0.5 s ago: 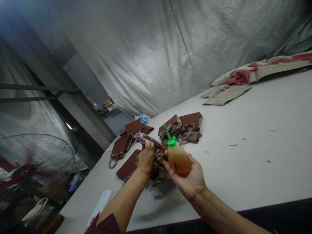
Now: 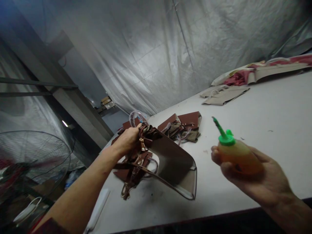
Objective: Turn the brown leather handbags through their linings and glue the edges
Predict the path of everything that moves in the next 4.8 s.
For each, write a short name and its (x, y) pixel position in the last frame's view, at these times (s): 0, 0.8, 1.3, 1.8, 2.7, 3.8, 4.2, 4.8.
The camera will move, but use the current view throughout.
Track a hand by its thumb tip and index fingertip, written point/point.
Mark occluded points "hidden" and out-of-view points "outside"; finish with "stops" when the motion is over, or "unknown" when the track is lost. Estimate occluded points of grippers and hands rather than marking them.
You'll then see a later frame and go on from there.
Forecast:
brown leather handbag: (166, 181) (179, 201) (179, 200) (178, 200) (184, 202) (181, 204) stops
glue bottle with green nozzle: (238, 157) (246, 166) (232, 162) (210, 156) (191, 157) (212, 153) stops
right hand: (236, 147)/(223, 142) (242, 160)/(238, 157) (227, 157)/(227, 156) (209, 148)/(204, 150) (192, 149)/(186, 150) (206, 150)/(207, 150) stops

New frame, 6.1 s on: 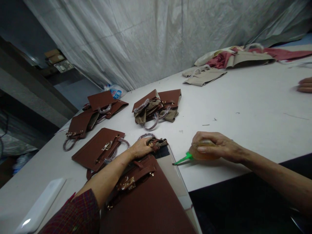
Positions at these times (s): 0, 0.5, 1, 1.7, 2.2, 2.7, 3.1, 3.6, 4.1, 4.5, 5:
brown leather handbag: (150, 192) (150, 193) (149, 193) (147, 191) (155, 216) (142, 192) (154, 185) (144, 177) (148, 165) (147, 163) (146, 158)
glue bottle with green nozzle: (204, 151) (215, 166) (222, 176) (232, 161) (230, 177) (236, 152) (220, 153) (215, 153) (214, 152) (212, 150) (207, 143)
right hand: (200, 152)/(199, 152) (210, 166)/(207, 166) (218, 175)/(215, 175) (227, 164)/(216, 158) (221, 173)/(216, 169) (234, 153)/(224, 145) (217, 156)/(210, 148) (207, 151)/(205, 149) (207, 153)/(204, 152) (204, 146)/(205, 148) (201, 140)/(203, 142)

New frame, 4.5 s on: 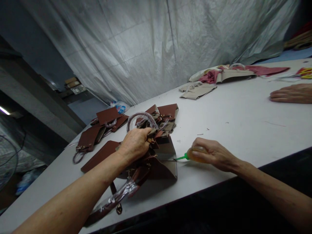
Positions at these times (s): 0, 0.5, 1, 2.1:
brown leather handbag: (147, 165) (147, 162) (147, 165) (146, 178)
glue bottle with green nozzle: (199, 155) (195, 150) (197, 155) (201, 164)
left hand: (147, 141)/(152, 142) (149, 139)/(153, 140) (147, 142)/(152, 144) (143, 161)/(147, 165)
right hand: (192, 151)/(195, 153) (191, 147)/(193, 149) (193, 152)/(195, 154) (194, 159)/(196, 161)

